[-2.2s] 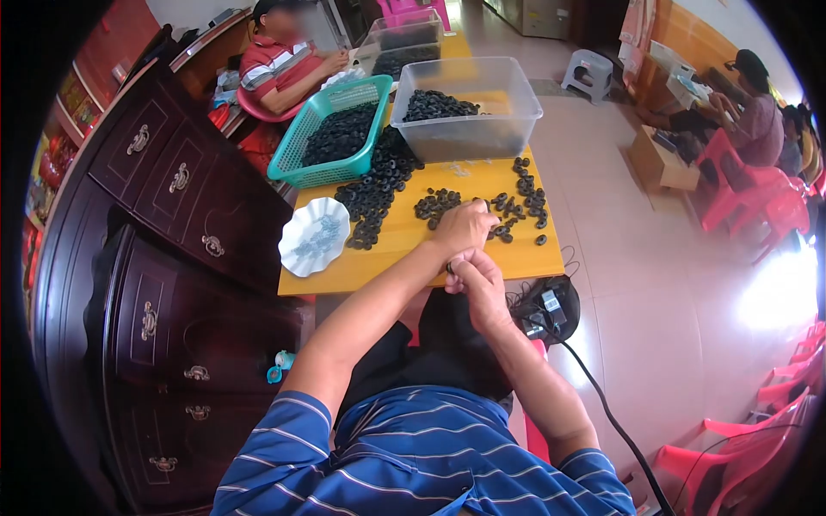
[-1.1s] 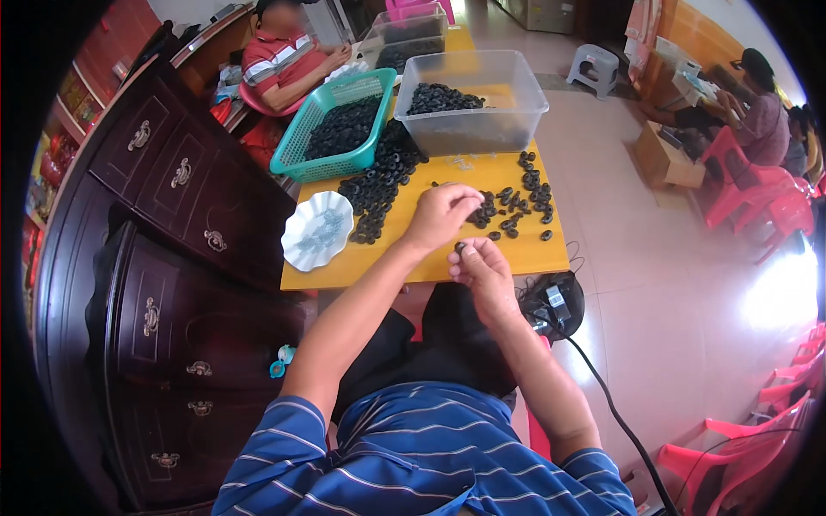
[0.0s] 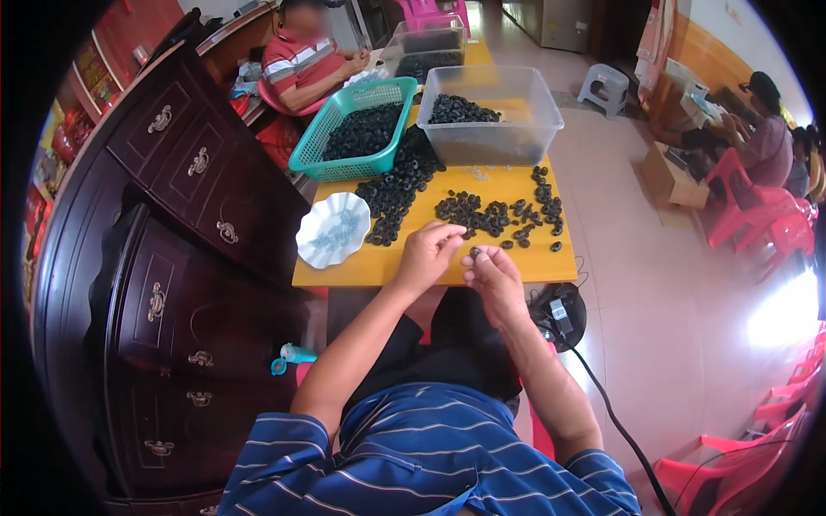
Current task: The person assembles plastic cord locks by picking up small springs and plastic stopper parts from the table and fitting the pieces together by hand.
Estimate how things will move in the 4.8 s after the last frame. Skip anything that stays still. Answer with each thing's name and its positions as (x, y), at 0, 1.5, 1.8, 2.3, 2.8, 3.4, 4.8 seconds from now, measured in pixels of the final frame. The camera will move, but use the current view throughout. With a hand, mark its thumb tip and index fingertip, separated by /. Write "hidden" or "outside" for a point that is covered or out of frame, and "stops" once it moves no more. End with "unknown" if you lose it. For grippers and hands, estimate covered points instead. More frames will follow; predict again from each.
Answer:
black plastic cord lock body: (475, 253) (480, 252) (474, 253) (459, 263) (455, 267) (452, 271) (455, 264)
left hand: (459, 240)/(464, 230) (456, 245)/(458, 243) (446, 251)/(449, 247) (447, 258)/(450, 256) (443, 260)/(446, 260) (445, 267)/(447, 266) (454, 268)/(456, 252)
right hand: (481, 253)/(475, 251) (486, 252)/(481, 250) (480, 254)/(476, 253) (465, 263)/(461, 261) (463, 266)/(456, 263) (456, 270)/(454, 269) (467, 263)/(463, 263)

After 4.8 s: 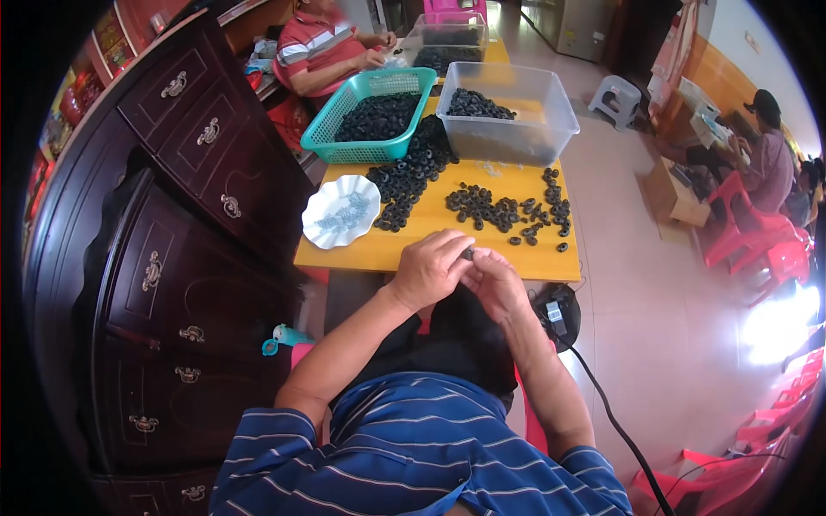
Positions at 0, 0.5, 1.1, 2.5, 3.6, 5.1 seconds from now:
black plastic cord lock body: hidden hidden hidden hidden (486, 248) (465, 259)
left hand: (466, 258)/(470, 242) (461, 266)/(463, 250) (395, 150)/(393, 138) (502, 231)/(506, 229) (521, 179)/(522, 181) (464, 257)/(474, 240)
right hand: (478, 254)/(474, 254) (468, 257)/(462, 261) (455, 273)/(453, 270) (507, 242)/(498, 241) (492, 247)/(485, 241) (476, 254)/(466, 263)

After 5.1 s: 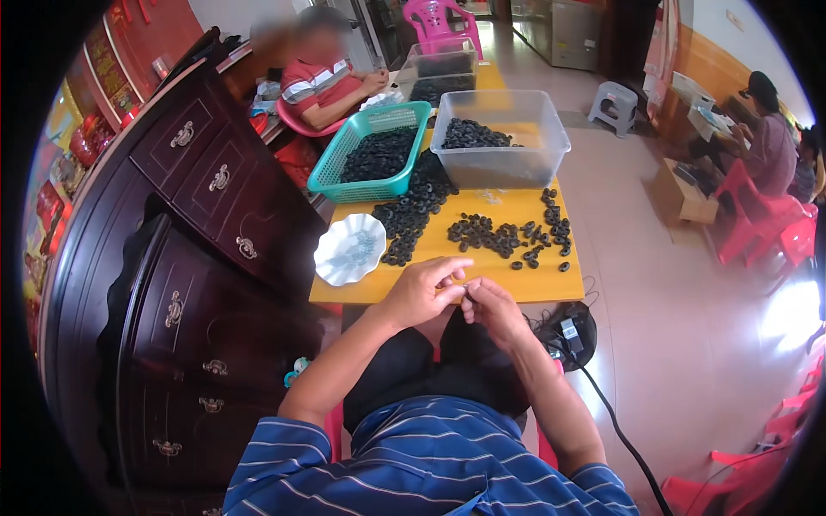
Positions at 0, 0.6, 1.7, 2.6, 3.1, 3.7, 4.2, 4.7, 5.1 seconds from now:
black plastic cord lock body: (465, 289) hidden hidden hidden (481, 284) stops
left hand: (461, 288)/(469, 271) (459, 287)/(459, 284) (459, 280)/(459, 282) (473, 254)/(472, 249) (455, 267)/(458, 266) (451, 273)/(455, 271) (459, 274)/(462, 272) (471, 285)/(474, 278) (475, 265)/(478, 263)
right hand: (474, 283)/(466, 293) (472, 286)/(465, 293) (479, 279)/(474, 288) (493, 273)/(484, 274) (484, 281)/(482, 275) (477, 284)/(475, 278) (482, 281)/(478, 281) stops

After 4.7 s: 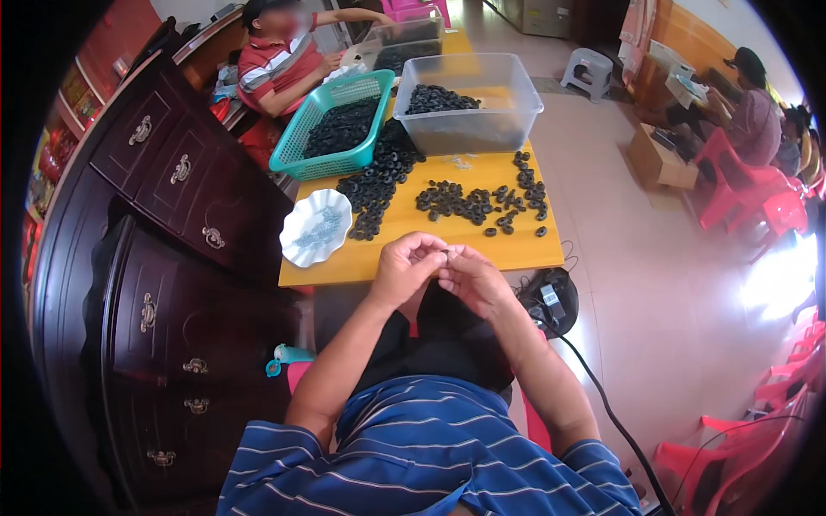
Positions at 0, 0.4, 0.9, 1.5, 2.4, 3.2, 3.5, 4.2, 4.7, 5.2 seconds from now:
black plastic cord lock body: (447, 253) (448, 259) (452, 264) (453, 259) (432, 260) (433, 262) (432, 264) (440, 253) (440, 256) (397, 242)
left hand: (442, 256)/(444, 248) (445, 234)/(449, 232) (495, 213)/(496, 210) (481, 192)/(482, 188) (422, 253)/(424, 252) (426, 258)/(428, 257) (427, 260)/(430, 257) (438, 262)/(441, 241) (440, 262)/(442, 245) (394, 253)/(405, 243)
right hand: (453, 253)/(450, 252) (456, 253)/(448, 251) (461, 257)/(449, 257) (461, 254)/(450, 253) (440, 260)/(436, 256) (437, 264)/(438, 262) (436, 263)/(438, 262) (451, 252)/(445, 254) (451, 254)/(447, 255) (433, 264)/(430, 272)

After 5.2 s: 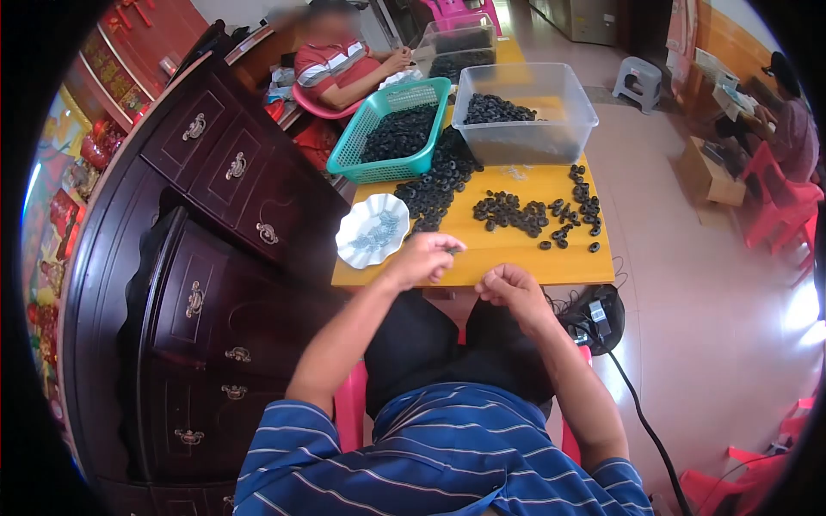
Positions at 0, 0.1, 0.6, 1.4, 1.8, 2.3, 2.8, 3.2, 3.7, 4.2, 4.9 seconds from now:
black plastic cord lock body: (453, 250) (432, 233) hidden hidden hidden hidden hidden hidden hidden hidden hidden
black plastic cord lock body: hidden hidden hidden (515, 243) (509, 252) (501, 264) (502, 261) (498, 264) (494, 267) (493, 268) (488, 272)
left hand: (450, 261)/(461, 251) (428, 232)/(439, 223) (467, 209)/(470, 189) (511, 247)/(514, 241) (501, 264)/(507, 254) (496, 233)/(494, 226) (489, 232)/(488, 231) (487, 259)/(490, 257) (489, 263)/(491, 262) (493, 244)/(499, 235) (498, 235)/(497, 221)
right hand: (488, 274)/(485, 282) (488, 274)/(485, 282) (488, 277)/(486, 283) (498, 271)/(493, 275) (513, 257)/(509, 262) (509, 263)/(505, 262) (509, 261)/(506, 259) (505, 263)/(503, 257) (501, 267)/(497, 262) (502, 269)/(494, 264) (496, 272)/(489, 269)

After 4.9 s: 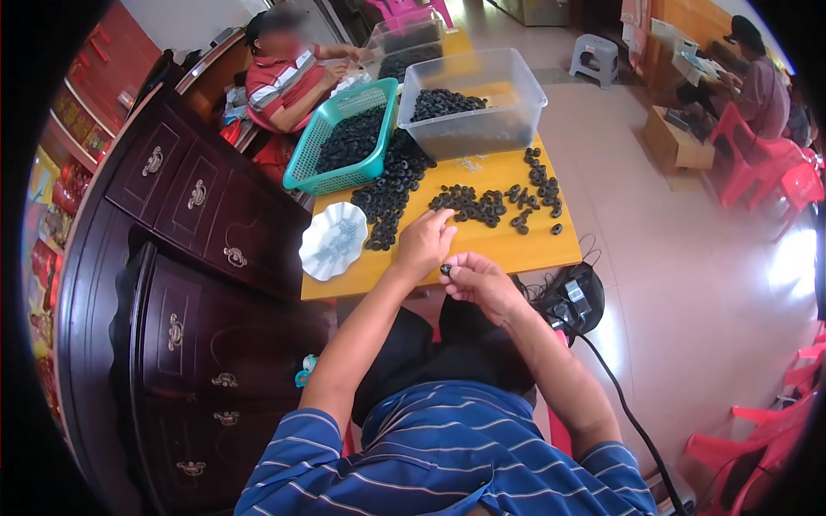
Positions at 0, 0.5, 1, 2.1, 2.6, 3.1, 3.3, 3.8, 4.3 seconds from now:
left hand: (453, 230)/(452, 215) (453, 231)/(450, 228) (428, 262)/(433, 259) (438, 261)/(443, 257) (448, 270)/(446, 244) (447, 268)/(447, 251) (449, 268)/(449, 253) (433, 284)/(436, 278) (390, 181)/(389, 172)
right hand: (453, 269)/(447, 265) (454, 267)/(447, 264) (454, 268)/(449, 265) (451, 264)/(447, 262) (458, 260)/(454, 263) (462, 257)/(454, 260) (459, 259)/(453, 262) (445, 277)/(442, 279) (442, 287)/(439, 287)

